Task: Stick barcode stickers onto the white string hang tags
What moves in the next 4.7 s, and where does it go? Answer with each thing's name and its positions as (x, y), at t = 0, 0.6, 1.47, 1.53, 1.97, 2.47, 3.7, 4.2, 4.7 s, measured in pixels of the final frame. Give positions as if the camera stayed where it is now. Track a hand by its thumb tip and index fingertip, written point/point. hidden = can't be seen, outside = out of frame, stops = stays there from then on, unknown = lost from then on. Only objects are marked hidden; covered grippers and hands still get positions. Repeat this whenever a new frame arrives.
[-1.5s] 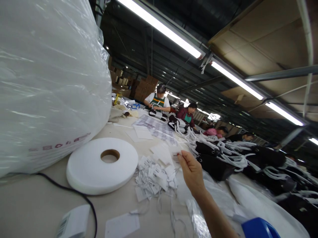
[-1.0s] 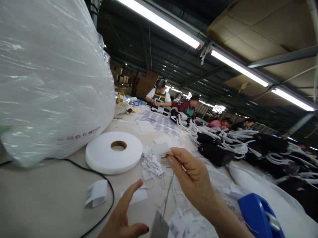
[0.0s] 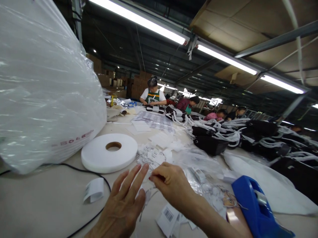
white string hang tag: hidden (154, 184) (182, 182) (180, 180) (157, 165) (164, 173) (137, 231) (137, 232) (136, 214)
left hand: (143, 195)/(145, 196) (138, 198)/(145, 198) (141, 200)/(141, 193) (139, 199)/(140, 191) (134, 192)/(137, 184) (145, 200)/(142, 183) unknown
right hand: (153, 175)/(151, 181) (161, 201)/(159, 192) (180, 168)/(181, 177) (180, 164)/(181, 173) (176, 150)/(176, 158) (169, 149)/(171, 158) (152, 173)/(154, 178) (150, 176)/(153, 181) (155, 172)/(156, 175)

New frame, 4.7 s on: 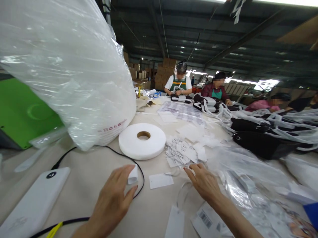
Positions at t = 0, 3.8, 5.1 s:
left hand: (137, 187)/(138, 174) outside (164, 219)/(167, 222)
right hand: (187, 168)/(188, 172) outside/(185, 216) (196, 223)/(196, 234)

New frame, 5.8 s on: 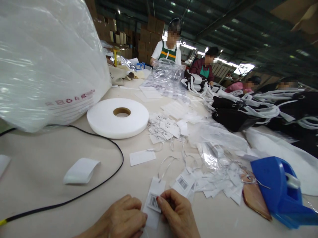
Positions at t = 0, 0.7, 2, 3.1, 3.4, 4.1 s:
left hand: (138, 224)/(142, 237) (140, 226)/(146, 228) (141, 228)/(143, 230) (141, 231)/(141, 234) (142, 231)/(145, 228) (148, 230)/(153, 206)

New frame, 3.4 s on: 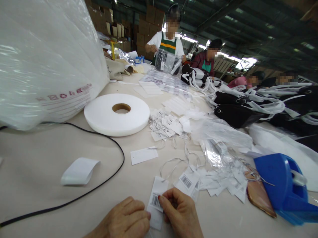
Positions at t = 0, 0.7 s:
left hand: (146, 236)/(149, 231) (152, 233)/(157, 207)

